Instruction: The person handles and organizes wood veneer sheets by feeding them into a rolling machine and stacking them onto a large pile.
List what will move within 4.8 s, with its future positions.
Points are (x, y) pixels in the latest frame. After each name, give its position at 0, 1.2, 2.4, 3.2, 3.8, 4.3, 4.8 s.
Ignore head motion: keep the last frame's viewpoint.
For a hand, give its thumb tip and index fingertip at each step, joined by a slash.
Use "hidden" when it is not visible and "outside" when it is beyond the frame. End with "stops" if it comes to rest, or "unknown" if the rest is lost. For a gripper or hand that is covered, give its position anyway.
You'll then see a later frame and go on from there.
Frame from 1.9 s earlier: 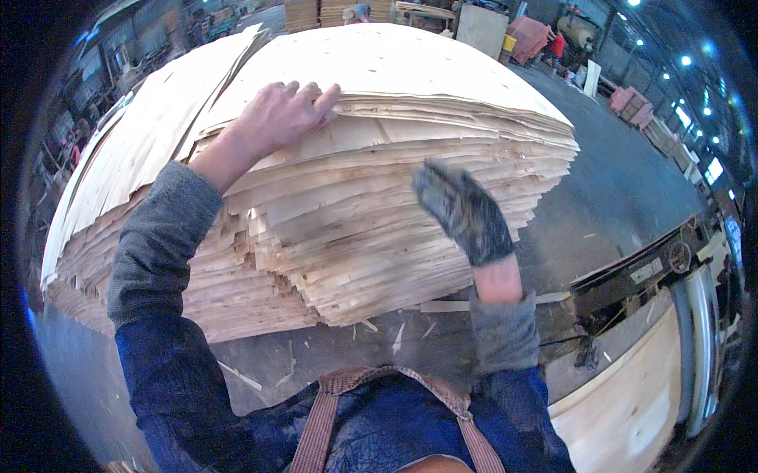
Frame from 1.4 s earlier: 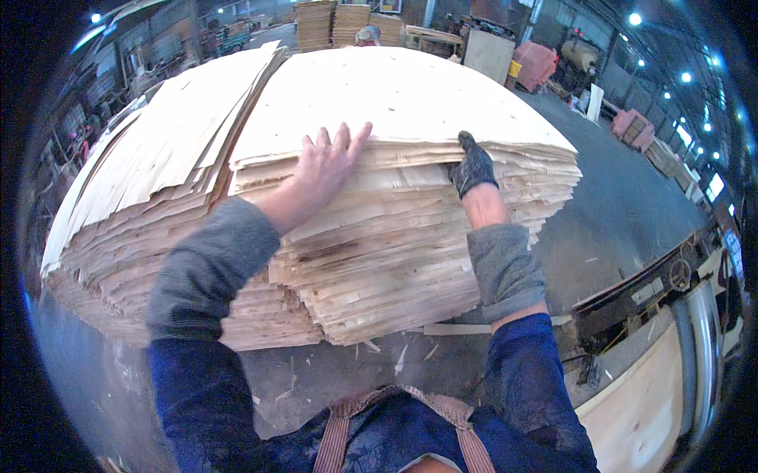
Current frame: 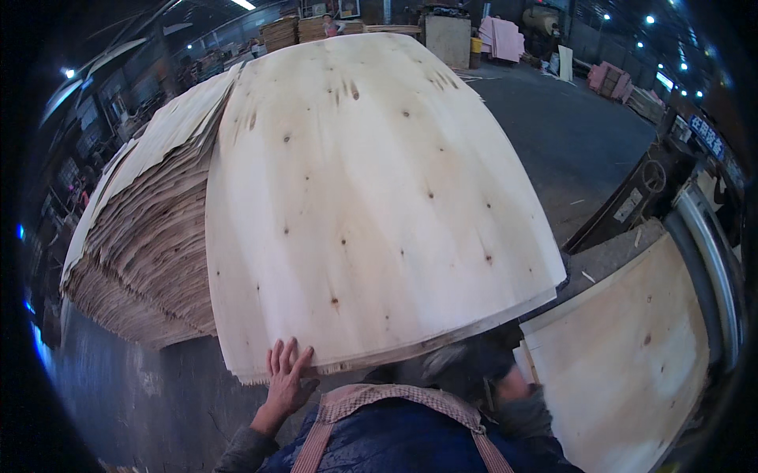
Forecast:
bundle of veneer sheets: (367, 201) (436, 188) (640, 357) (632, 372) hidden hidden hidden
pale veneer sheet: hidden hidden hidden hidden (632, 381) (634, 378) (659, 369)
left hand: (314, 381)/(311, 352) (222, 205)/(228, 202) (590, 250)/(585, 256) (569, 288)/(570, 275) (548, 295)/(554, 290) (570, 289)/(579, 280) (528, 306)/(535, 289)
right hand: (461, 345)/(452, 338) (561, 189)/(556, 201) outside outside (526, 443)/(533, 436) (520, 458)/(514, 454) (593, 413)/(589, 408)

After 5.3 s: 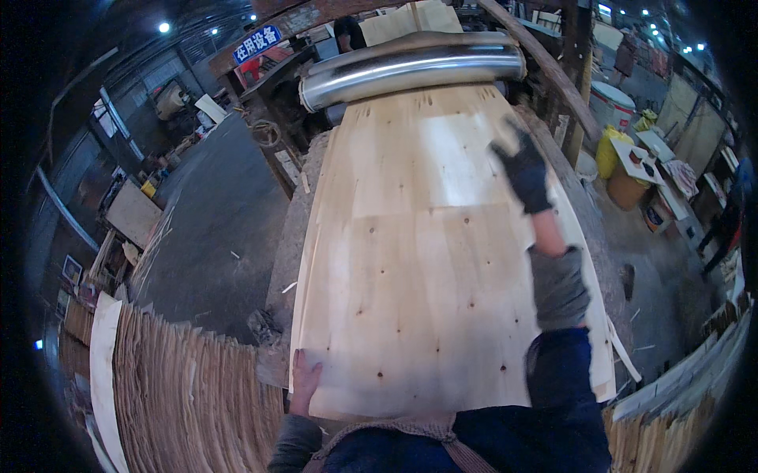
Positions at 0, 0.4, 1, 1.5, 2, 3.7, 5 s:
long wooden bar: (551, 65) (518, 35) (577, 142) (591, 225) stops
pale veneer sheet: (438, 307) (438, 307) (438, 307) (438, 307) (445, 273) (390, 148) hidden
pale veneer sheet: hidden hidden hidden hidden hidden (436, 278) (406, 168)
left hand: (319, 366)/(301, 350) (316, 367)/(299, 352) (323, 359)/(304, 344) (314, 351)/(307, 338) (295, 358)/(295, 340) (304, 368)/(301, 347) (308, 377)/(300, 357)
right hand: (493, 149)/(505, 125) (567, 114)/(577, 101) (595, 382)/(602, 359) (612, 380)/(632, 348) (634, 352)/(635, 345) (409, 395)/(397, 394) (403, 385)/(397, 376)

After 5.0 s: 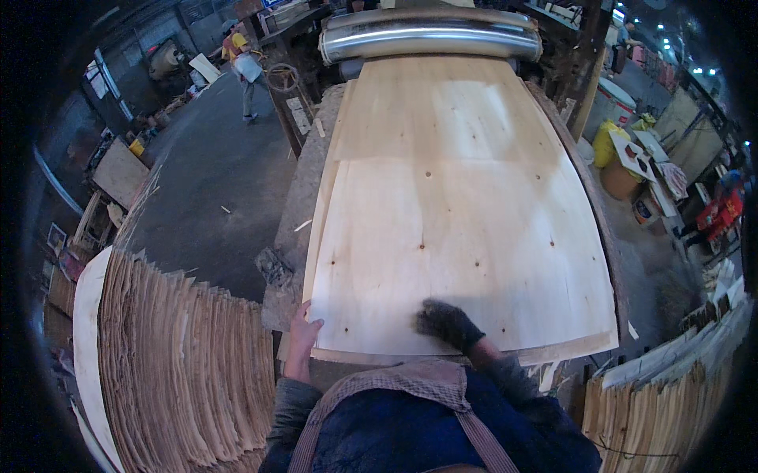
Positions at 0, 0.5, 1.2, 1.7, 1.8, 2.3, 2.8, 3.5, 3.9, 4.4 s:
pale veneer sheet: (456, 242) (442, 214) (472, 148) (438, 95) (438, 95) (438, 95) hidden hidden hidden hidden
pale veneer sheet: hidden hidden (451, 296) (459, 236) (456, 231) (432, 206) (489, 156) (383, 93) (383, 93) hidden
pale veneer sheet: hidden hidden hidden hidden hidden hidden (455, 310) (453, 234) (443, 213) (421, 224)
left hand: (319, 323)/(310, 302) (301, 314)/(301, 288) (330, 324)/(309, 303) (315, 319)/(313, 296) (315, 317)/(313, 293) (288, 305)/(288, 274) (317, 327)/(305, 310) (315, 315)/(314, 293) (329, 321)/(322, 308) (319, 305)/(312, 294)
right hand: (425, 325)/(417, 316) (485, 342)/(479, 345) (479, 227)/(467, 229) (433, 340)/(421, 331) (441, 341)/(426, 339) (470, 352)/(464, 347) (462, 249)/(452, 250) (445, 358)/(434, 354) (470, 350)/(456, 353) (473, 347)/(464, 355)

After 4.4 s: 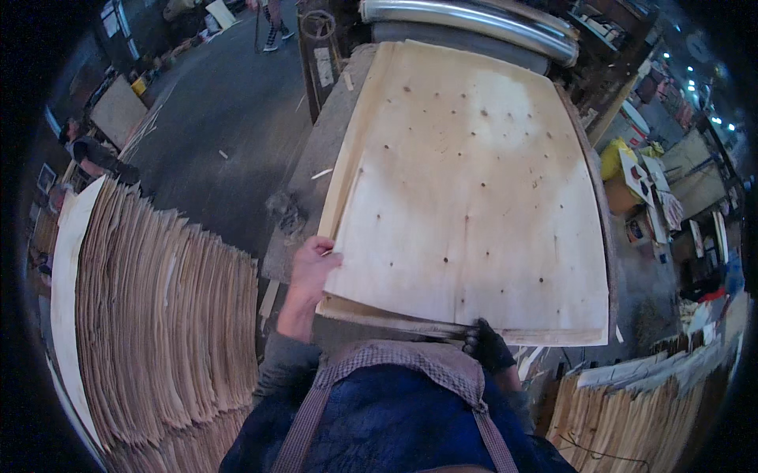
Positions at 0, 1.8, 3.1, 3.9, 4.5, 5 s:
pale veneer sheet: (468, 189) (497, 47) hidden hidden hidden hidden
pale veneer sheet: hidden (504, 189) (483, 58) hidden hidden hidden
pale veneer sheet: hidden hidden (486, 194) (497, 132) (485, 72) (485, 72)
pale veneer sheet: hidden hidden hidden (460, 277) (460, 277) (475, 182)
left hand: (340, 258)/(333, 245) (312, 266)/(313, 240) (336, 265)/(338, 235) (344, 285)/(327, 262) (345, 281)/(336, 256) (331, 261)/(331, 231)
right hand: (483, 320)/(472, 328) (475, 335)/(477, 325) (466, 332)/(455, 329) (487, 216)/(478, 212) (450, 310)/(437, 304) (498, 326)/(490, 328)

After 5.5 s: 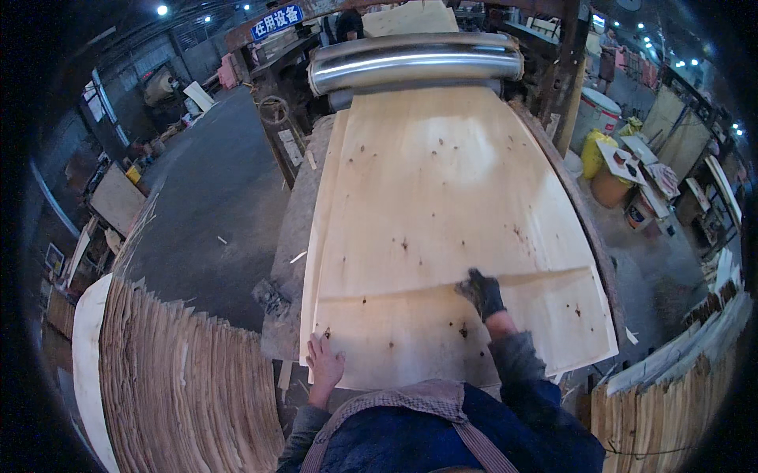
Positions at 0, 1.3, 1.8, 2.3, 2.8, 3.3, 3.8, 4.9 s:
pale veneer sheet: (444, 189) (400, 96) hidden hidden hidden hidden hidden hidden
pale veneer sheet: (444, 333) (421, 248) (447, 186) (436, 136) (436, 136) hidden hidden hidden
pale veneer sheet: hidden hidden (447, 334) (449, 273) (429, 250) (442, 200) (427, 147) hidden
pale veneer sheet: hidden hidden hidden hidden hidden (444, 340) (444, 340) (426, 209)
left hand: (342, 355)/(324, 334) (294, 332)/(288, 311) (335, 357)/(310, 337) (316, 352)/(310, 335) (296, 339)/(292, 314) (335, 353)/(315, 333) (331, 352)/(313, 337) (315, 342)/(299, 323)
right hand: (476, 272)/(471, 278) (481, 377)/(476, 378) (474, 265)/(471, 267) (436, 331)/(423, 327) (467, 379)/(455, 382) (463, 303)/(460, 301) (443, 294)/(436, 286) (449, 302)/(446, 315)

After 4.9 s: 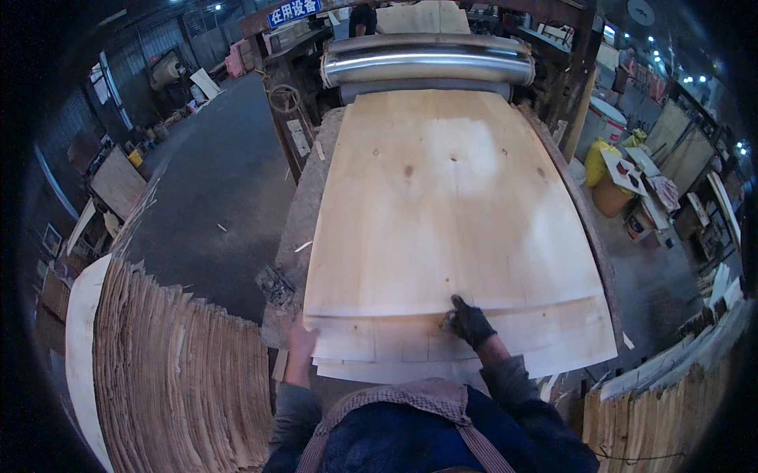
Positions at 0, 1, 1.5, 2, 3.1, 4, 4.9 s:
pale veneer sheet: (444, 203) (414, 111) (414, 111) hidden hidden hidden hidden
pale veneer sheet: (432, 338) (437, 247) (439, 217) (439, 170) (418, 87) hidden hidden
pale veneer sheet: hidden hidden (400, 350) (400, 350) (445, 218) (430, 141) hidden
pale veneer sheet: hidden hidden hidden (424, 367) (424, 367) (424, 367) (457, 240)
left hand: (319, 332)/(303, 312) (291, 316)/(292, 308) (286, 292)/(288, 285) (342, 344)/(321, 327) (311, 316)/(307, 303) (338, 348)/(328, 330) (320, 343)/(321, 323)
right hand: (456, 298)/(453, 311) (443, 355)/(429, 358) (447, 338)/(442, 338) (439, 265)/(428, 261) (473, 324)/(466, 322) (448, 296)/(440, 290) (482, 377)/(472, 380)

